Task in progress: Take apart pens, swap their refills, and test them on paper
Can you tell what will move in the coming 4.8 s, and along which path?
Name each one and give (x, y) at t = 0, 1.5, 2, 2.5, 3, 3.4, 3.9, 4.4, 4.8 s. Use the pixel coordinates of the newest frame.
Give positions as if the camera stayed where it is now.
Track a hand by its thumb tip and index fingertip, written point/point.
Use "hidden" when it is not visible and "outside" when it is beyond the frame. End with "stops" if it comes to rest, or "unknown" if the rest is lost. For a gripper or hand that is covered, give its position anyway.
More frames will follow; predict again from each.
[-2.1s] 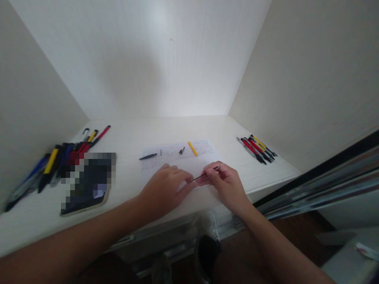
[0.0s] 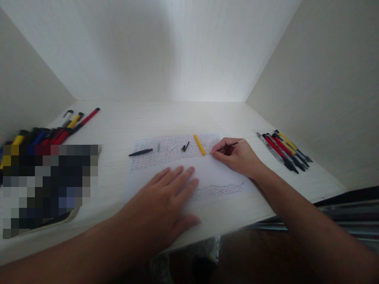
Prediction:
thin black ink refill: (229, 147) (228, 146) (229, 146) (229, 145) (239, 140) (218, 193) (216, 192) (225, 185) (224, 181)
left hand: (196, 218)/(198, 183) (196, 216)/(198, 184) (195, 215)/(199, 185) (195, 214)/(200, 187) (188, 199)/(198, 182) (182, 191)/(193, 181) (186, 191)/(192, 183) (180, 180)/(180, 181) (145, 150)/(146, 148)
right hand: (212, 154)/(213, 154) (213, 154)/(214, 154) (214, 154)/(214, 154) (214, 154)/(215, 154) (217, 148)/(221, 148) (200, 205)/(196, 206) (198, 203)/(194, 205) (200, 193)/(201, 193) (205, 184)/(204, 182)

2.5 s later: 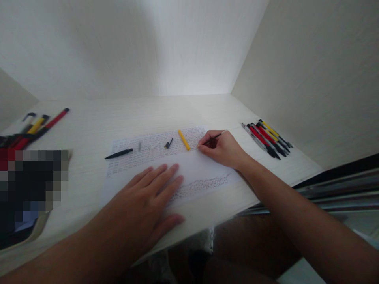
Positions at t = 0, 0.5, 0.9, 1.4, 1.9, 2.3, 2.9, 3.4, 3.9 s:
thin black ink refill: (213, 138) (221, 132) (201, 188) (200, 187) (207, 179) (206, 175) (142, 139) (158, 125) (181, 167)
black pen grip section: (120, 154) (120, 154) (120, 154) (120, 154) (120, 154) (128, 150) (147, 161) (166, 172) (165, 173)
left hand: (180, 212)/(184, 184) (170, 197)/(183, 179) (166, 190)/(178, 178) (171, 189)/(177, 180) (162, 178)/(164, 180) (124, 151)/(126, 148) (128, 163)/(137, 158) (161, 178)/(169, 174) (167, 175)/(176, 174)
right hand: (199, 148)/(200, 148) (200, 142)/(205, 141) (184, 202)/(180, 204) (182, 200)/(178, 203) (183, 190)/(184, 190) (187, 180)/(186, 178) (145, 144)/(134, 146) (147, 136)/(149, 133) (164, 178)/(165, 168)

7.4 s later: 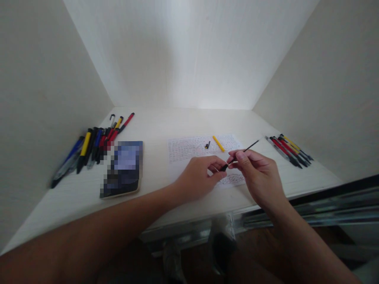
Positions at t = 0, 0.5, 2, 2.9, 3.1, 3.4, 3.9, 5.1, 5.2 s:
thin black ink refill: (245, 151) (239, 146) (212, 149) (189, 137) (195, 139) (202, 143) (209, 151) (198, 145) (198, 144)
black pen grip section: (223, 169) (225, 173) (206, 157) (186, 147) (191, 147) (197, 154) (201, 160) (193, 155) (193, 154)
yellow pen barrel: (219, 144) (219, 144) (219, 144) (219, 144) (219, 144) (219, 144) (219, 144) (223, 139) (224, 138)
small white pen plunger: hidden hidden hidden hidden hidden hidden (217, 159) (210, 154) (209, 152)
left hand: (226, 174)/(229, 171) (233, 174)/(233, 176) (210, 162)/(216, 158) (191, 140)/(196, 135) (196, 142)/(201, 139) (214, 152)/(213, 156) (218, 163)/(216, 164) (209, 154)/(207, 159) (208, 153)/(206, 158)
right hand: (237, 154)/(230, 159) (230, 155)/(226, 162) (230, 138)/(225, 133) (201, 145)/(198, 149) (208, 141)/(203, 143) (215, 157)/(211, 157) (218, 158)/(224, 153) unknown

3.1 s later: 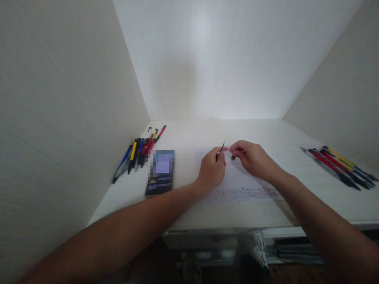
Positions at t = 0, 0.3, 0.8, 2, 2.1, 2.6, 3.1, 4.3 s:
thin black ink refill: (221, 149) (229, 154) (236, 162) (225, 156) (225, 154) (222, 149) (222, 150) (227, 156)
black pen grip section: (217, 157) (224, 164) (228, 171) (220, 165) (220, 163) (218, 160) (218, 161) (221, 164)
yellow pen barrel: (245, 154) (245, 154) (245, 154) (251, 150) (252, 149) (261, 158) (256, 161) (248, 167)
small white pen plunger: hidden hidden (245, 171) (237, 165) (236, 163) (237, 159) (235, 159) hidden
left hand: (223, 152)/(228, 149) (242, 163)/(240, 167) (247, 175)/(244, 175) (237, 165)/(234, 170) (236, 164)/(233, 169) (234, 158)/(233, 162) (234, 156)/(233, 162) (239, 158)/(235, 168)
right hand: (234, 152)/(229, 154) (243, 168)/(239, 168) (246, 170)/(252, 165) unknown

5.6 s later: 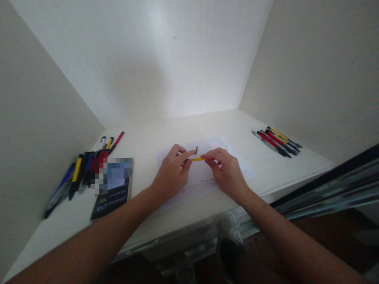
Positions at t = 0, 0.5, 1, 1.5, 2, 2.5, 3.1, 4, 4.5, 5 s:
black pen grip section: (185, 161) (189, 151) (186, 154) (186, 151) (190, 152) (189, 157) (191, 157) (193, 154) (189, 151) (186, 148)
yellow pen barrel: (201, 159) (210, 155) (204, 160) (205, 159) (207, 161) (204, 163) (206, 163) (210, 165) (207, 159) (199, 159)
left hand: (190, 158)/(196, 153) (185, 147)/(185, 151) (185, 147)/(182, 154) (183, 145)/(184, 150) (189, 148)/(192, 151) (186, 148)/(186, 156) (188, 149)/(187, 158) (192, 150)/(196, 151) (189, 146)/(191, 148) (183, 141)/(189, 144)
right hand: (209, 158)/(201, 158) (212, 156)/(208, 155) (212, 166)/(203, 166) (208, 162)/(204, 161) (209, 161)/(204, 160) (210, 166)/(202, 166) (211, 167)/(203, 166) (203, 165)/(204, 165) (202, 161)/(203, 164) (197, 160)/(198, 169)

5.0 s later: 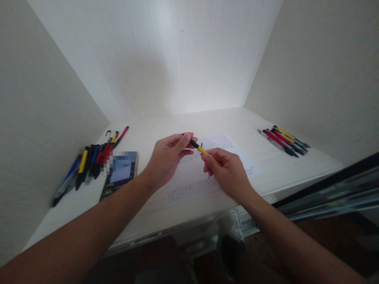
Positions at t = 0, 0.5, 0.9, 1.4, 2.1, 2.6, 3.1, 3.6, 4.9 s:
black pen grip section: (192, 142) (178, 132) (163, 133) (165, 130) (189, 134) (202, 135) (228, 147) (245, 143) (231, 152)
yellow pen barrel: (205, 154) (193, 146) (180, 146) (181, 144) (190, 150) (199, 158) (252, 151) (278, 139) (249, 144)
black pen clicker cap with clip: (201, 145) (201, 146) (202, 147) (195, 153) (193, 156) (197, 177) (267, 155) (296, 137) (266, 138)
left hand: (190, 135)/(196, 138) (192, 139)/(195, 143) (175, 137)/(178, 139) (180, 141)/(179, 136) (192, 148)/(195, 148) (201, 150)/(204, 156) (223, 186)/(228, 171) (223, 203)/(224, 184) (216, 189)/(225, 178)
right hand: (204, 155)/(205, 164) (195, 147)/(194, 158) (201, 150)/(200, 150) (195, 157)/(189, 146) (192, 158)/(188, 149) (210, 151)/(201, 135) (229, 142)/(225, 148) (246, 135)/(240, 141) (228, 152)/(229, 157)

